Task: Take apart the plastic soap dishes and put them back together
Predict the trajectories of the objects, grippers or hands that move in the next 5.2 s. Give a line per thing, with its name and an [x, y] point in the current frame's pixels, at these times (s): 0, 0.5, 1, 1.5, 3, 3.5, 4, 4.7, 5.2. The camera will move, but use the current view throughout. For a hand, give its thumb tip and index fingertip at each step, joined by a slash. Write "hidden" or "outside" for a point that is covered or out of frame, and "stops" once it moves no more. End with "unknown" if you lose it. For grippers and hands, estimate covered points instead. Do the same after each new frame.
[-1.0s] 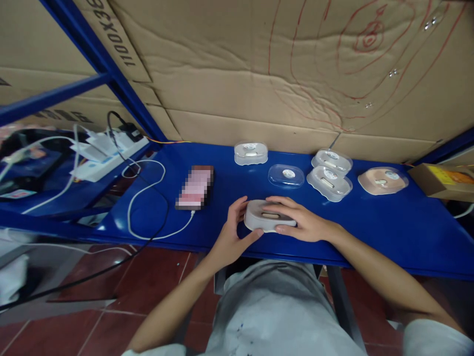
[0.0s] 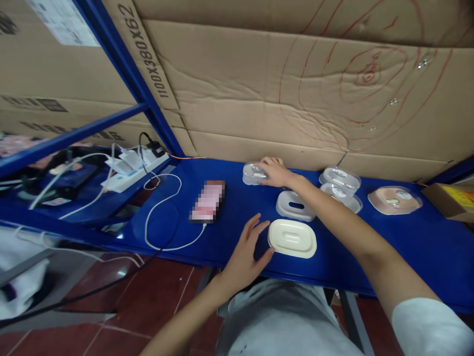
clear soap dish lid with sticker: [256, 171] [257, 182] [264, 180] stops
gray slotted soap dish tray: [256, 175] [250, 213] [246, 212] [249, 210] [254, 197] [254, 197] [250, 196] [238, 214] [235, 221]
cream soap dish base: [258, 175] [250, 213] [248, 212] hidden [242, 228] [247, 228] [241, 228] [235, 228] [236, 223]
left hand: [270, 249]/[269, 223] [253, 231]/[245, 208] [246, 228]/[246, 215] [245, 230]/[252, 218] [243, 241]/[232, 213] [245, 241]/[224, 206] [226, 222]/[227, 215] [222, 218]/[229, 208] [208, 218]/[230, 210]
right hand: [257, 185]/[252, 167] [256, 198]/[254, 179] [250, 238]/[238, 209] [251, 215]/[241, 210] [245, 242]/[241, 211] [244, 247]/[236, 209] [253, 210]/[246, 201] [247, 232]/[235, 226] [243, 240]/[231, 234]

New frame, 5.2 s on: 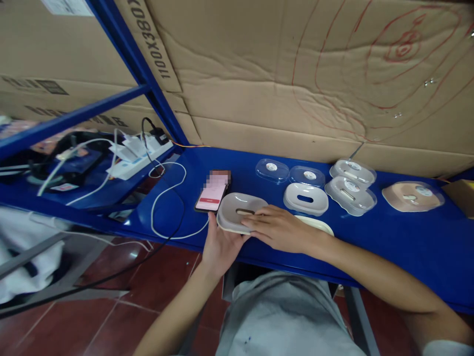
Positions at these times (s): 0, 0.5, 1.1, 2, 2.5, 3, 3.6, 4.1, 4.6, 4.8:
clear soap dish lid with sticker: [272, 170] [272, 170] [270, 169] [252, 210] [250, 210] [248, 210] [247, 209] [248, 211] [255, 186] [260, 175]
gray slotted soap dish tray: [242, 213] [242, 213] [250, 215] [249, 214] [250, 213] [247, 213] [246, 212] [247, 214] [255, 190] [260, 178]
cream soap dish base: [243, 215] [243, 215] [250, 215] [250, 215] [251, 214] [249, 214] [248, 213] [249, 214] [257, 191] [260, 179]
left hand: [214, 209]/[237, 202] [219, 210]/[239, 205] [227, 207]/[244, 203] [226, 207]/[246, 200] [224, 207]/[244, 198] [223, 207]/[243, 198] [223, 208]/[242, 199] [222, 208]/[243, 200] [233, 211]/[240, 199] [249, 224]/[247, 206]
right hand: [250, 233]/[237, 226] [250, 236]/[236, 231] [270, 182]/[268, 162] [256, 233]/[247, 201] [253, 234]/[248, 200] [252, 233]/[247, 201] [252, 233]/[245, 204] [258, 233]/[246, 208] [259, 207]/[253, 181] [262, 190]/[258, 167]

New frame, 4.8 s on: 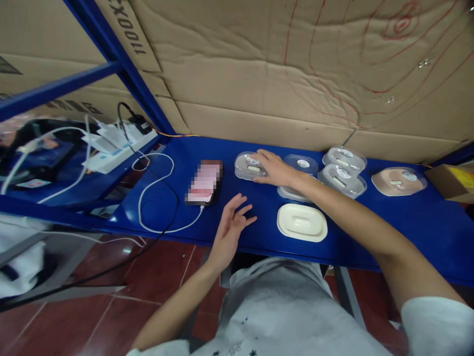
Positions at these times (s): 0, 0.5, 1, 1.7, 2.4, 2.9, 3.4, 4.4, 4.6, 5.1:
clear soap dish lid with sticker: [301, 164] [301, 164] [301, 164] [301, 164] [301, 176] [285, 202] [286, 207] [296, 191] [297, 175] [317, 161]
gray slotted soap dish tray: [295, 191] [301, 186] [317, 192] [305, 197] [290, 205] [287, 203] [290, 209] [297, 194] [297, 178] [314, 165]
cream soap dish base: [302, 222] [302, 222] [303, 216] [294, 201] [284, 206] [284, 203] [287, 207] [297, 194] [299, 179] [314, 166]
left hand: [243, 214]/[241, 196] [285, 247]/[279, 206] [293, 235]/[281, 201] [275, 201]/[275, 194] [260, 199]/[268, 196] [258, 200]/[269, 196] [259, 203]/[274, 196] [265, 210]/[259, 189] [276, 222]/[275, 200] [280, 225]/[287, 216]
right hand: [255, 180]/[250, 156] [307, 212]/[301, 193] [321, 205]/[314, 199] [300, 224]/[290, 212] [297, 188]/[303, 166] [280, 226]/[286, 184] [279, 230]/[289, 189] [292, 209]/[292, 176] [294, 191]/[296, 165] [335, 191]/[337, 170]

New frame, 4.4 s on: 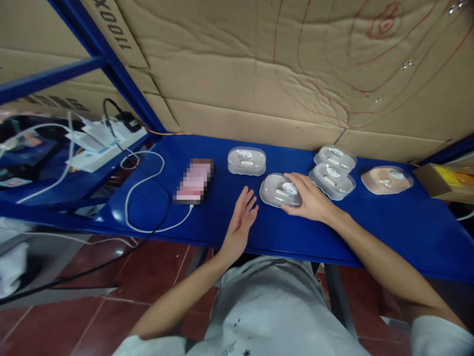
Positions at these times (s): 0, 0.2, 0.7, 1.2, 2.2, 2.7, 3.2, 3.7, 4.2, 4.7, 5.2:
clear soap dish lid with sticker: [281, 189] [283, 173] [301, 158] stops
gray slotted soap dish tray: [281, 192] [282, 176] [299, 162] stops
cream soap dish base: [281, 192] [285, 177] [294, 154] stops
clear soap dish lid with sticker: [333, 179] [333, 179] [329, 181] [291, 214] [286, 171] stops
gray slotted soap dish tray: [332, 182] [332, 182] [328, 184] [286, 227] [284, 215] [280, 219] [289, 211] [289, 201] [292, 200] [294, 194] [294, 194]
cream soap dish base: [330, 182] [330, 182] [328, 184] [284, 227] [249, 210] [239, 189] [242, 193] [279, 239] [282, 237] [287, 238] [291, 228]
left hand: [253, 209]/[248, 187] [264, 221]/[264, 199] [268, 223]/[275, 215] [283, 247]/[272, 203] [248, 223]/[250, 199] [235, 204]/[234, 195] [239, 207]/[241, 203] [267, 256]/[271, 254] [277, 257]/[279, 253] [285, 257]/[289, 222] [295, 256]/[294, 210]
right hand: [282, 208]/[283, 175] [284, 190]/[287, 164] [325, 190]/[327, 169] [292, 238]/[279, 202] [285, 236]/[274, 210] [281, 240]/[272, 217] [288, 230]/[280, 211] [284, 222]/[279, 198] [285, 222]/[277, 197] [327, 171]/[340, 150] [327, 166]/[343, 151]

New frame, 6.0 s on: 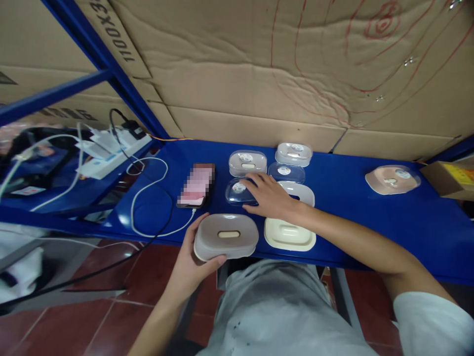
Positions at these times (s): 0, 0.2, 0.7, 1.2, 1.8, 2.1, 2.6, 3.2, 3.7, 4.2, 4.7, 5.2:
clear soap dish lid with sticker: [244, 191] [245, 188] [249, 172] stops
gray slotted soap dish tray: [227, 236] [227, 233] [233, 215] [237, 208] [234, 245] [234, 227] [238, 228] [240, 229] [246, 208] [246, 196] [237, 201] [240, 195]
cream soap dish base: [228, 234] [229, 232] [233, 213] [239, 223] [239, 195] [239, 195] [239, 195] [239, 195] [239, 195] [233, 229] [230, 240] [233, 232]
left hand: [225, 254]/[207, 217] [224, 252]/[206, 215] [237, 231]/[219, 195] [228, 223]/[219, 200] [218, 263]/[226, 234] [228, 247]/[232, 226] [231, 249]/[231, 222] [235, 246]/[231, 217] [241, 228]/[236, 198] [226, 259]/[232, 243] [223, 260]/[224, 240] [232, 252]/[232, 233]
right hand: [244, 206]/[240, 183] [245, 203]/[242, 180] [242, 236]/[235, 217] [242, 238]/[239, 218] [235, 275]/[241, 258] [238, 250]/[235, 232] [298, 255]/[290, 232] [301, 250]/[298, 233] [272, 233]/[260, 216] [261, 211]/[255, 201] [257, 221]/[248, 214] [305, 213]/[300, 203]

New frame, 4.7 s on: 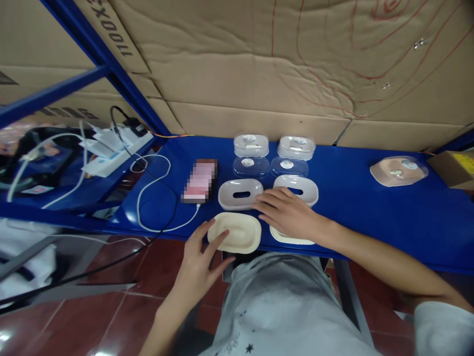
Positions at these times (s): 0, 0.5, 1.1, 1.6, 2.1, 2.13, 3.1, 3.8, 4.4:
clear soap dish lid with sticker: [290, 167] [290, 167] [290, 167] [290, 167] [290, 167] [290, 167] [290, 167] [291, 174] [302, 193]
gray slotted soap dish tray: [296, 190] [294, 190] [298, 215] [301, 217] [297, 222] [297, 222] [297, 222] [297, 222] [298, 216]
cream soap dish base: [293, 232] [293, 232] [293, 232] [301, 218] hidden hidden hidden [297, 214] [297, 216]
gray slotted soap dish tray: [241, 195] [243, 189] [243, 189] [243, 189] [243, 189] [243, 189] [239, 214] [237, 201] [236, 200]
cream soap dish base: [235, 232] [237, 225] [231, 221] [231, 221] [239, 223] [238, 222] [239, 214] [238, 200] [238, 201]
left hand: [228, 253]/[228, 233] [237, 245]/[237, 227] [285, 236]/[283, 207] [280, 234]/[283, 213] [239, 241]/[238, 222] [238, 241]/[237, 220] [237, 233]/[231, 208] [258, 219]/[263, 200] [283, 229]/[286, 196]
right hand: [261, 214]/[252, 207] [309, 206]/[304, 196] [319, 230]/[312, 228] [316, 241]/[311, 235] [273, 204]/[261, 194] [268, 203]/[257, 193] [264, 225]/[248, 227] [297, 188]/[293, 170] [309, 209]/[306, 186]

